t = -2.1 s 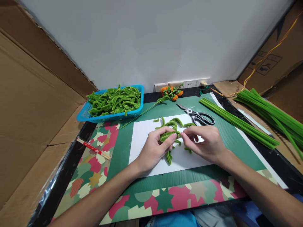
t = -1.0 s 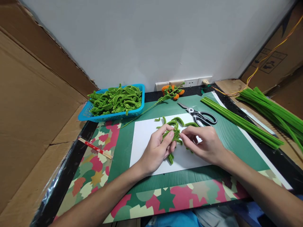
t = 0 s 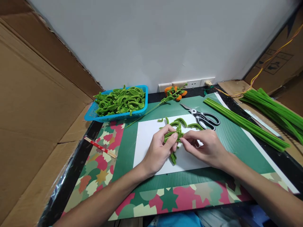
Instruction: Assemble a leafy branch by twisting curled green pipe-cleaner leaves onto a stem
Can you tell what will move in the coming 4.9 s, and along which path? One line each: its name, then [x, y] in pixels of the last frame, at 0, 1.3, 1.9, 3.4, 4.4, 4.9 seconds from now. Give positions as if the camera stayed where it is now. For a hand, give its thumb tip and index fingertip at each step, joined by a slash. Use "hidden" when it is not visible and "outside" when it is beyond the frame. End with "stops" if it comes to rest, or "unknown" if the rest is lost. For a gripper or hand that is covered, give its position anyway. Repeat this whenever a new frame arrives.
left hand: [180, 132]/[175, 139] [182, 134]/[181, 137] [182, 133]/[180, 138] [184, 135]/[182, 136] [184, 140]/[183, 141] [186, 139]/[183, 140]
right hand: [182, 140]/[184, 147] [184, 138]/[187, 146] [185, 137]/[186, 145] [187, 136]/[182, 133] [185, 140]/[187, 147] [186, 137]/[188, 145]

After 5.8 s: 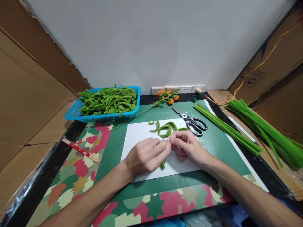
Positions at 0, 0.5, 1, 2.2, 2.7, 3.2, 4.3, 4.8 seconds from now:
green pipe-cleaner leaf: [162, 144] [164, 143] hidden [160, 144] [163, 143] [171, 137] [175, 137] [176, 138]
left hand: [165, 150]/[172, 149] [170, 143]/[173, 145] [168, 146]/[171, 149] [171, 142]/[173, 143] [168, 142]/[171, 142] [174, 140]/[169, 153] [171, 141]/[168, 153] [172, 140]/[170, 154]
right hand: [168, 139]/[175, 146] [174, 144]/[173, 149] [170, 140]/[172, 148] [174, 140]/[175, 147] [169, 138]/[172, 146] [179, 128]/[182, 138] [173, 136]/[173, 146] [176, 136]/[174, 146]

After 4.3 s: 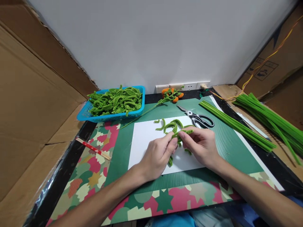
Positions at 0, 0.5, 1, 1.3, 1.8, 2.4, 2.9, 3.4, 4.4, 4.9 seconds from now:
left hand: [178, 138]/[175, 149] [178, 136]/[177, 150] [180, 141]/[176, 160] [180, 143]/[176, 169] [181, 137]/[180, 154] [178, 137]/[176, 125] [175, 137]/[178, 130] [175, 136]/[174, 130] [172, 130]/[172, 128] [175, 134]/[172, 133]
right hand: [180, 133]/[180, 142] [182, 132]/[180, 142] [182, 133]/[180, 133] [182, 136]/[180, 135] [181, 135]/[178, 128] [181, 138]/[180, 130] [179, 139]/[178, 132] [180, 139]/[179, 130] [181, 134]/[176, 126] [183, 130]/[180, 123]

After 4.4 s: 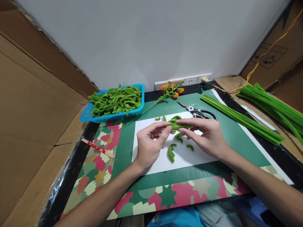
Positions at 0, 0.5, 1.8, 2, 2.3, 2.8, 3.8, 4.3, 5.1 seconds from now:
green pipe-cleaner leaf: [179, 126] [180, 124] [179, 114] [177, 110] [178, 115] [178, 114] [180, 118] [181, 118] [188, 128]
left hand: [171, 127]/[172, 125] [174, 131]/[172, 130] [174, 119]/[173, 128] [175, 115]/[172, 125] [176, 118]/[172, 127] [178, 121]/[173, 129] [177, 122]/[172, 131] [178, 123]/[172, 132] [182, 129]/[177, 137]
right hand: [180, 131]/[175, 122] [182, 126]/[180, 120] [182, 113]/[178, 113] [178, 106]/[178, 113] [182, 112]/[179, 114] [180, 110]/[177, 114] [178, 119]/[176, 119] [180, 120]/[176, 118] [187, 127]/[184, 128]

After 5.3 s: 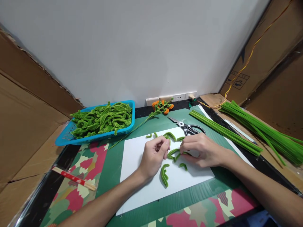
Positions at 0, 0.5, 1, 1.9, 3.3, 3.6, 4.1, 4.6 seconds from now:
green pipe-cleaner leaf: [182, 154] [182, 160] [182, 163] hidden [191, 162] [190, 167] stops
short curved green pipe-cleaner piece: [183, 165] [183, 165] [173, 161] hidden [177, 160] [177, 160] [174, 160] [175, 157]
right hand: [184, 154]/[184, 157] [184, 165]/[179, 162] [184, 168]/[179, 166] unknown

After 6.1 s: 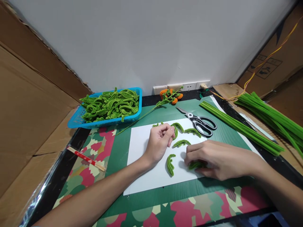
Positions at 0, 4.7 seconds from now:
right hand: [200, 172]/[190, 171] [206, 113]/[206, 114]

